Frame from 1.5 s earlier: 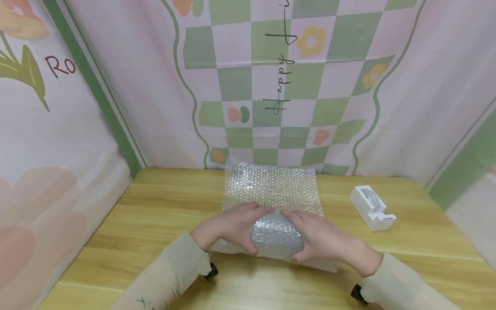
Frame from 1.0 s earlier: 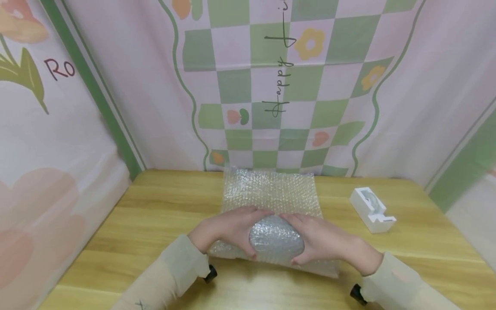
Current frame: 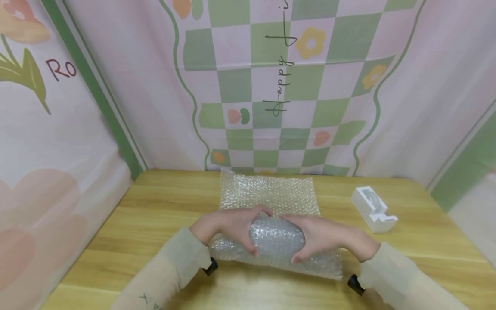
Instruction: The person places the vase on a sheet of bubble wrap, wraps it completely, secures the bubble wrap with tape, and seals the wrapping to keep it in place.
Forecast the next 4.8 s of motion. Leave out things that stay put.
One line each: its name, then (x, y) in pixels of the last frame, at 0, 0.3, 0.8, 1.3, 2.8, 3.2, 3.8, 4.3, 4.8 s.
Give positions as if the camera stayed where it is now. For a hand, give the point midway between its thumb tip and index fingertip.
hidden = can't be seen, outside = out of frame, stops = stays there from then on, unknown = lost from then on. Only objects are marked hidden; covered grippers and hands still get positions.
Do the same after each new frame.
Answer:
right hand: (296, 238) (295, 237) (295, 238) (296, 237) (293, 230) (294, 226) (294, 235) (296, 231) (296, 230)

